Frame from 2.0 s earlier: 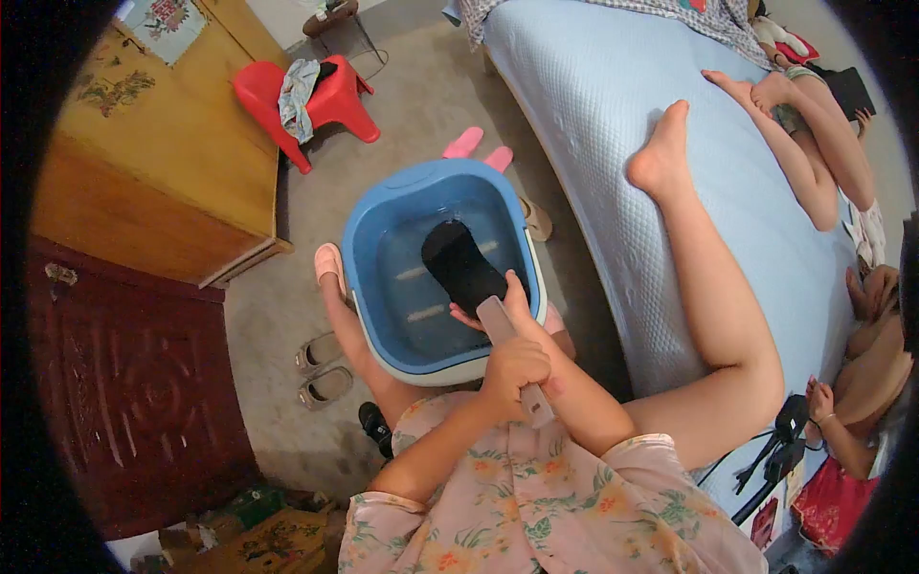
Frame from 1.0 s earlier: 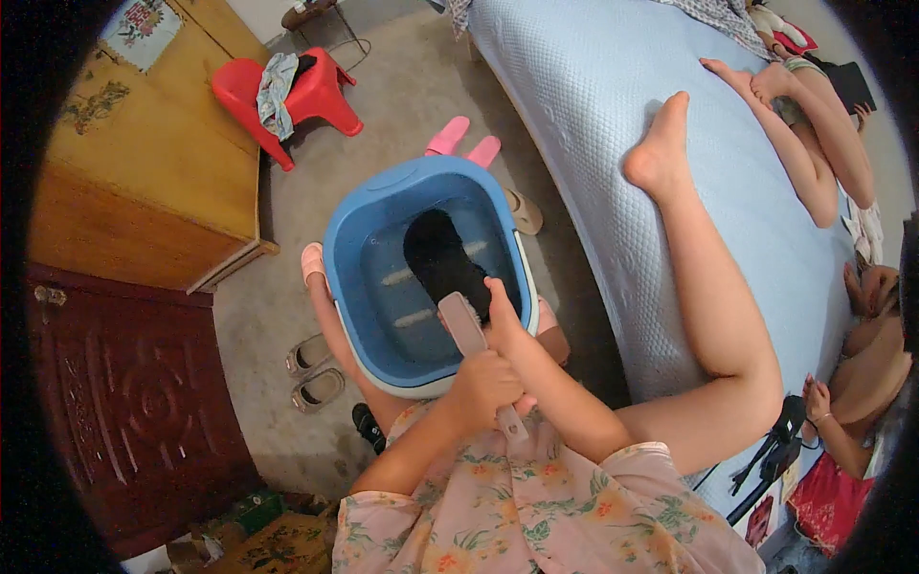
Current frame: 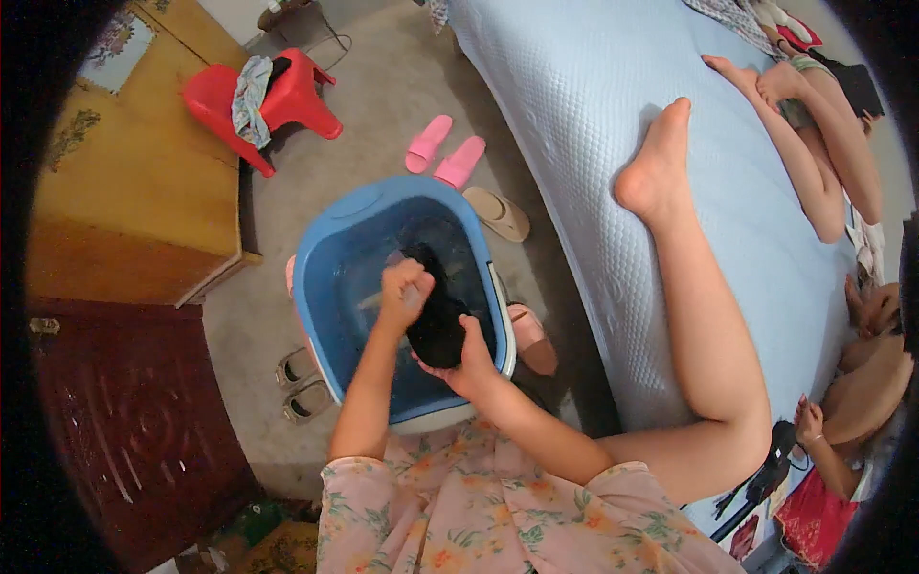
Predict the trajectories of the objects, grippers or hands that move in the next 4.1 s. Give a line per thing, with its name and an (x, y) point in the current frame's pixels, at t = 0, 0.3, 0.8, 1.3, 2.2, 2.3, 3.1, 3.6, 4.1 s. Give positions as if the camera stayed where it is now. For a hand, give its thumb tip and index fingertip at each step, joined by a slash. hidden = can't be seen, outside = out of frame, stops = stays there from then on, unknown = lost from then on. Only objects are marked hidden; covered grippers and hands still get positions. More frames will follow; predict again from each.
black shoe: (437, 309) (425, 294) (418, 306) (415, 294) (433, 313) (417, 303) (420, 302) (412, 301) (425, 315)
long-handled scrub brush: (406, 284) (456, 371) (473, 440) (470, 415) (418, 293) (445, 328) (486, 430) (453, 365) (402, 265)
left hand: (429, 273)/(418, 283) (494, 390)/(464, 392) (513, 463)/(478, 461) (521, 452)/(496, 447) (456, 305)/(431, 309) (470, 365)/(462, 348) (534, 460)/(502, 452) (498, 396)/(480, 391) (417, 252)/(398, 269)

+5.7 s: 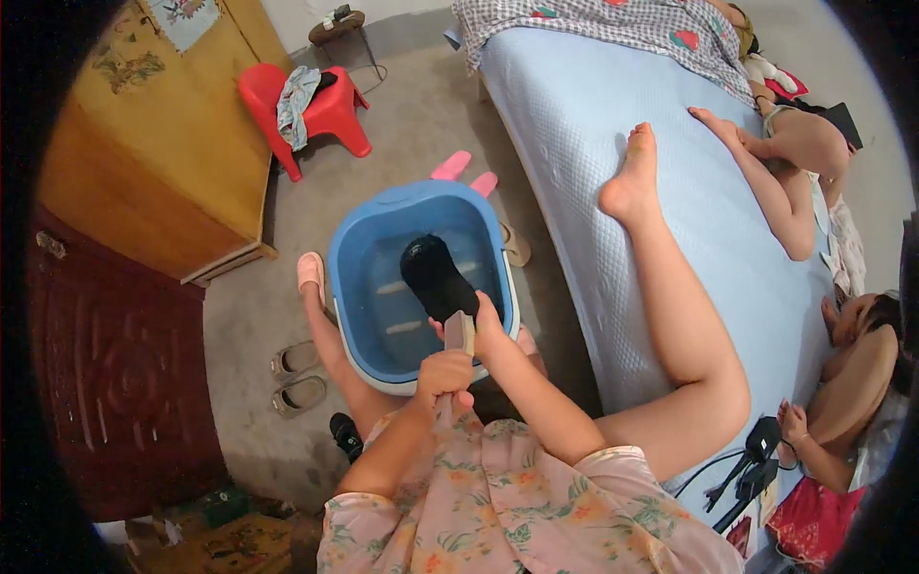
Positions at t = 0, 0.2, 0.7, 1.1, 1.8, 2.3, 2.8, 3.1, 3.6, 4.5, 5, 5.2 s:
long-handled scrub brush: (452, 367) (455, 344) (431, 259) (449, 286) (464, 378) (447, 385) (451, 400) (408, 379) (404, 278) (440, 362) (442, 351) (440, 327)
left hand: (478, 400)/(457, 394) (488, 382)/(463, 373) (456, 262)/(438, 266) (474, 297)/(454, 299) (482, 405)/(461, 405) (453, 417)/(444, 398) (450, 442)/(448, 404) (404, 439)/(396, 404) (405, 288)/(406, 272) (439, 393)/(442, 353) (441, 380)/(446, 343) (440, 347)/(447, 311)

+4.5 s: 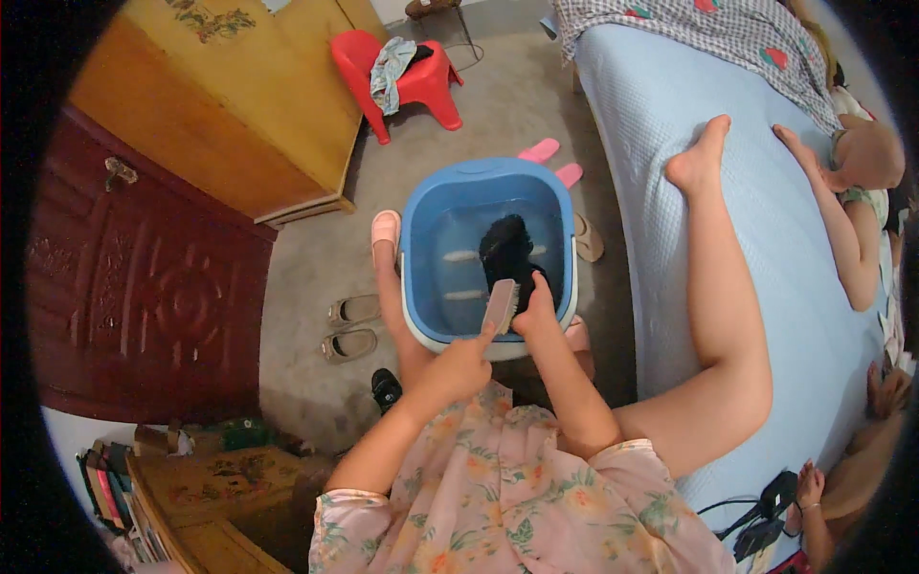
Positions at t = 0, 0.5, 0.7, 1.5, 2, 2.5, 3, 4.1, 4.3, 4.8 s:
long-handled scrub brush: (487, 333) (491, 323) (495, 300) (504, 236) (494, 301) (497, 324) (502, 266) (501, 326) (498, 335) (503, 299)
left hand: (479, 363)/(491, 325) (484, 351)/(497, 317) (490, 319)/(504, 286) (502, 249)/(501, 255) (488, 327)/(498, 297) (482, 358)/(496, 322) (496, 281)/(505, 263) (492, 355)/(504, 320) (488, 368)/(503, 330) (493, 326)/(504, 292)

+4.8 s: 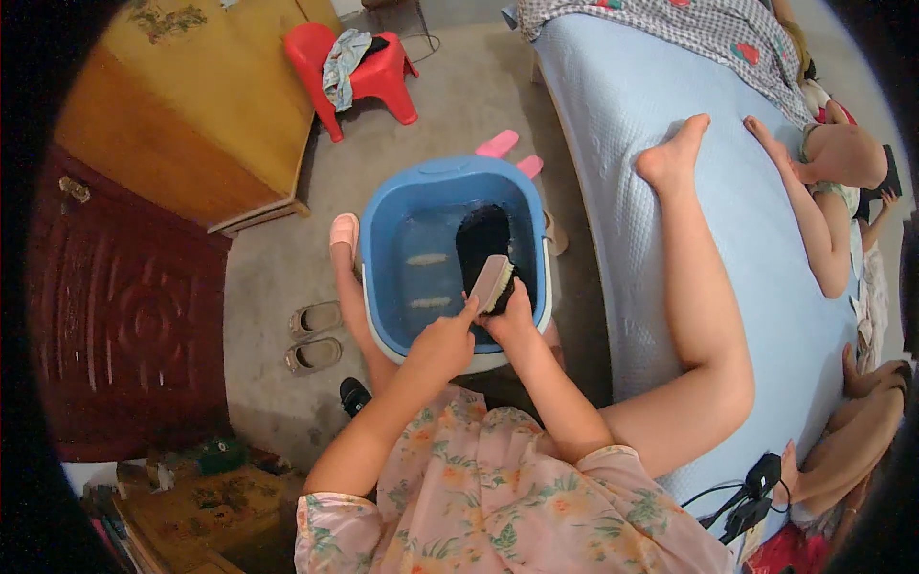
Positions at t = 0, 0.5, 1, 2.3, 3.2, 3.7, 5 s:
black shoe: (484, 251) (493, 270) (491, 270) (480, 253) (485, 264) (485, 268) (480, 249)
long-handled scrub brush: (475, 306) (473, 241) (468, 276) (468, 321) (459, 283) (455, 245) (475, 323)
left hand: (467, 336)/(475, 298) (473, 256)/(471, 254) (462, 298)/(470, 274) (444, 358)/(464, 315) (448, 311)/(453, 275) (447, 262)/(449, 244) (463, 358)/(464, 312)

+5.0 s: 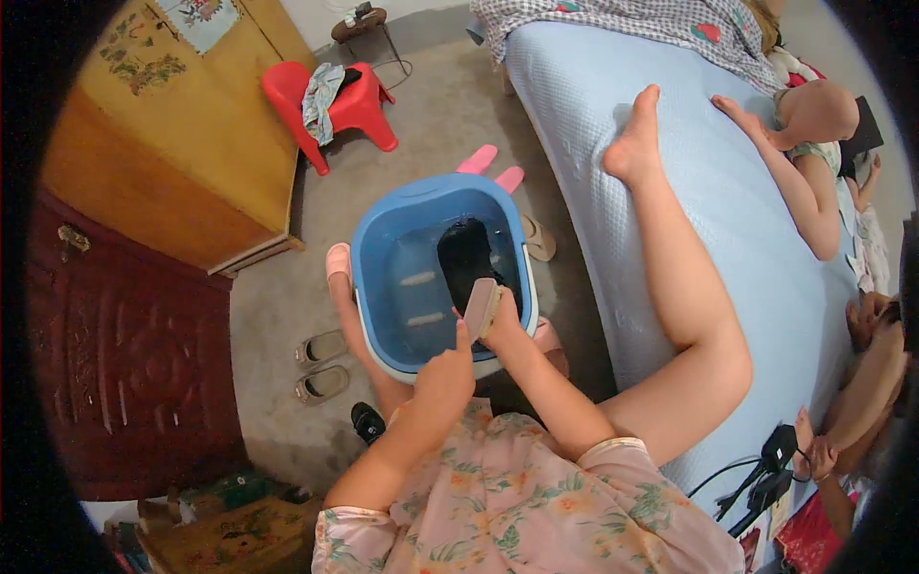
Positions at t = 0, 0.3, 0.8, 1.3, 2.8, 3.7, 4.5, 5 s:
black shoe: (468, 263) (473, 275) (480, 282) (470, 271) (477, 282) (466, 268) (471, 279) (477, 288)
long-handled scrub brush: (468, 333) (462, 288) (461, 256) (473, 326) (456, 261) (471, 350) (451, 270) (456, 271)
left hand: (460, 367)/(456, 324) (460, 310)/(454, 283) (455, 276)/(456, 262) (453, 355)/(473, 318) (447, 285)/(452, 271) (455, 383)/(463, 342) (444, 289)/(443, 269) (446, 294)/(458, 275)

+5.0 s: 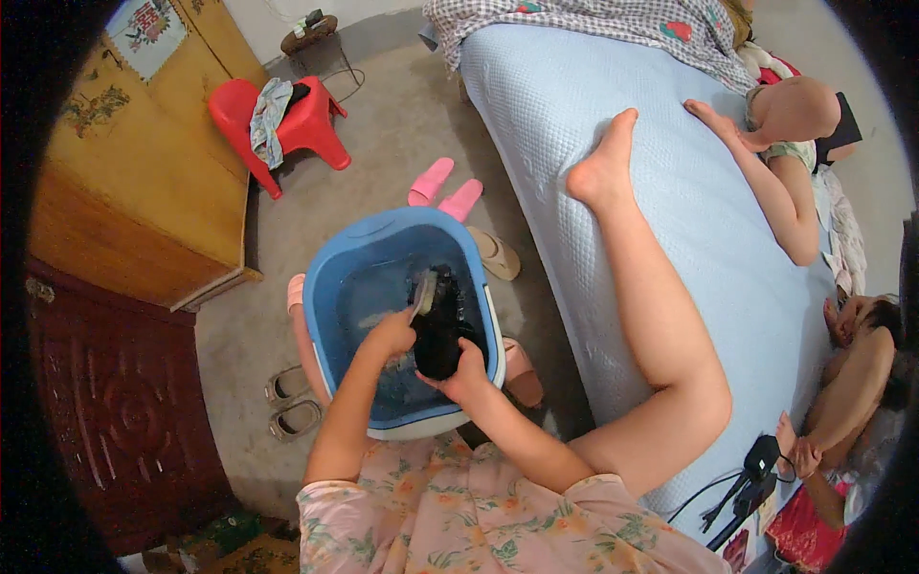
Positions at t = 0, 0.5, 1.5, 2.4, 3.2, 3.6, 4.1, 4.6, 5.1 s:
black shoe: (439, 327) (435, 312) (434, 320) (435, 318) (434, 302) (439, 311) (443, 319) (443, 309) (433, 305)
long-handled scrub brush: (415, 309) (441, 380) (412, 316) (418, 358) (424, 375) (420, 329) (424, 290) (433, 365) (437, 387)
left hand: (407, 335)/(418, 312) (426, 419)/(436, 374) (405, 343)/(405, 308) (403, 385)/(415, 345) (403, 402)/(420, 368) (409, 356)/(413, 320) (414, 315)/(419, 290) (420, 399)/(428, 357) (425, 417)/(436, 376)
right hand: (460, 338)/(437, 336) (459, 325)/(433, 327) (455, 332)/(432, 329) (461, 332)/(436, 331) (456, 321)/(437, 317) (462, 326)/(438, 325) (462, 336)/(436, 336) (461, 333)/(441, 331) (455, 320)/(430, 321)

